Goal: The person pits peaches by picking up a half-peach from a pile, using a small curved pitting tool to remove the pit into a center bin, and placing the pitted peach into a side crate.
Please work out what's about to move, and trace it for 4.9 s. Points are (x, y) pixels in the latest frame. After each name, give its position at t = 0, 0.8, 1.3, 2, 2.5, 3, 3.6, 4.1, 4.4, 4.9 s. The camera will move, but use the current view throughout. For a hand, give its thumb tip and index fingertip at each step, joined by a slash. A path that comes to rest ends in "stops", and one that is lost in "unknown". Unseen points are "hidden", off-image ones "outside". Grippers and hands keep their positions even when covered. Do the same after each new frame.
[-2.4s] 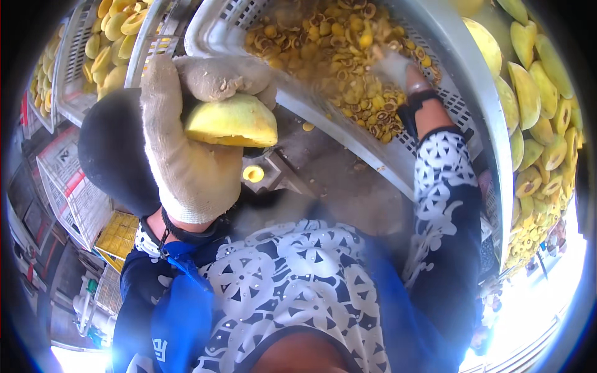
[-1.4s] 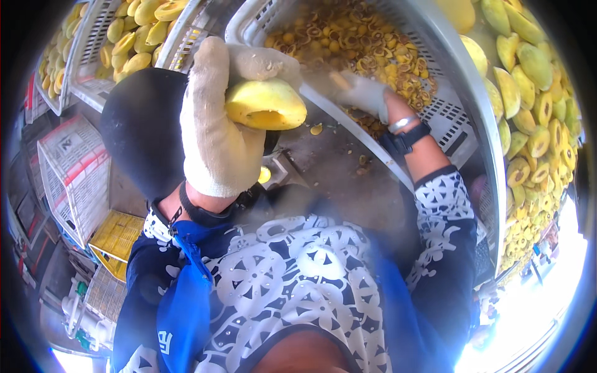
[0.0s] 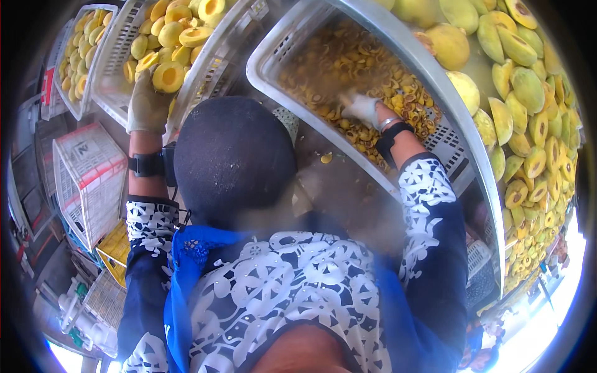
wooden-handled pitting tool: (344, 100) (380, 118) (481, 191) (523, 223) (497, 167) (473, 151) (485, 146) (478, 158) (470, 163) (468, 165)
yellow peach half: hidden hidden hidden hidden (518, 157) (509, 148) (521, 168) (513, 160) (504, 159) (499, 155)
left hand: (146, 71)/(159, 62) (152, 62)/(158, 54) (483, 32)/(473, 19) (520, 57)/(522, 40) (544, 128)/(537, 132) (510, 130)/(529, 131) (541, 163)/(535, 142) (548, 130)/(527, 134) (542, 125)/(524, 135) (541, 120)/(521, 129)
right hand: (345, 118)/(346, 104) (369, 134)/(375, 104) (459, 204)/(460, 184) (511, 232)/(510, 210) (482, 178)/(484, 166) (446, 178)/(451, 154) (464, 163)/(475, 148) (462, 178)/(469, 152) (454, 180)/(466, 156) (454, 180)/(472, 156)

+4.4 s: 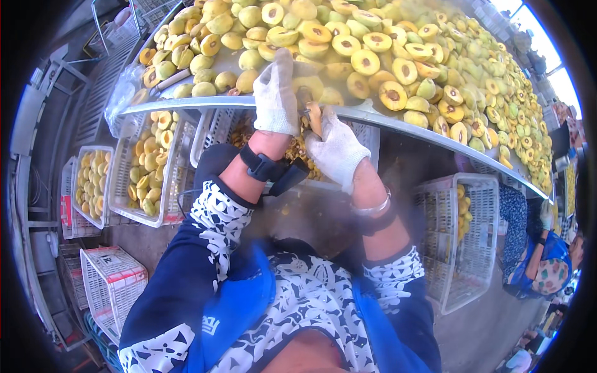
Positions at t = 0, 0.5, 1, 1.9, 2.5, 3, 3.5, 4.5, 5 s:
wooden-handled pitting tool: (314, 117) (312, 119) (304, 135) (304, 141) (328, 103) (327, 103) (314, 104) (296, 141) (317, 153)
yellow peach half: (306, 90) (307, 92) (292, 83) hidden hidden hidden hidden hidden hidden
yellow peach half: hidden hidden hidden hidden (319, 55) (322, 73) (311, 76) (275, 95) hidden
left hand: (281, 53)/(304, 67) (283, 53)/(303, 67) (258, 40)/(293, 60) (314, 71)/(311, 59) (310, 62)/(321, 39) (303, 52)/(312, 49) (293, 57)/(300, 57) (251, 46)/(289, 80) (179, 85)/(171, 77)
right hand: (308, 134)/(316, 118) (310, 134)/(313, 113) (301, 164)/(302, 165) (318, 157)/(317, 146) (315, 124)/(325, 119) (314, 114)/(322, 110) (304, 118)/(317, 103) (294, 170)/(295, 164) (325, 168)/(317, 136)

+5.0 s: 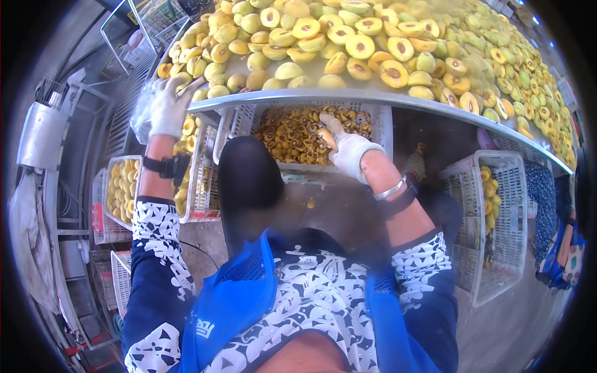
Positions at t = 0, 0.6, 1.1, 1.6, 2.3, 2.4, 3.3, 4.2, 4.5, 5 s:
wooden-handled pitting tool: (326, 138) (344, 126) (344, 112) (378, 83) (351, 89) (351, 90) (334, 109) (330, 130) (335, 133) (346, 123)
yellow peach half: hidden hidden hidden (357, 49) (343, 60) (343, 61) (332, 81) (260, 82) hidden hidden
yellow peach half: (359, 69) (359, 69) (359, 69) (359, 69) (359, 69) (359, 69) (359, 69) (359, 69) (359, 69) (347, 70)
left hand: (193, 89)/(186, 83) (343, 62)/(358, 51) (312, 61)/(320, 48) (336, 21)/(357, 26) (315, 40)/(333, 42) (316, 42)/(333, 44) (312, 52)/(332, 64) (266, 69)/(269, 67) (184, 91)/(172, 79) (341, 70)/(349, 55)
right hand: (335, 151)/(325, 122) (344, 147)/(342, 141) (350, 124)/(351, 118) (363, 92)/(368, 89) (341, 102)/(355, 89) (340, 104)/(353, 91) (324, 127)/(324, 110) (327, 150)/(331, 136) (338, 152)/(342, 138) (345, 145)/(349, 128)

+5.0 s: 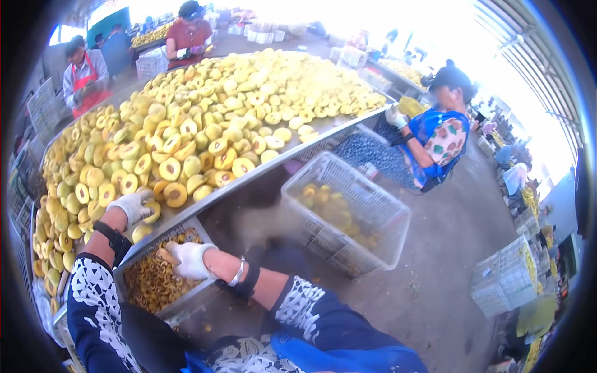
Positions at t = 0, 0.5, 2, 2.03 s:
wooden-handled pitting tool: (168, 256) (167, 252) (155, 234) (158, 230)
yellow peach half: (149, 212) (162, 210) (124, 225) (126, 222)
left hand: (148, 211)/(149, 194) (163, 220)/(162, 203) (115, 219)/(128, 210) (116, 216)/(128, 208)
right hand: (177, 272)/(174, 256) (177, 268)/(172, 252) (150, 253)/(157, 248) (150, 250)/(156, 243)

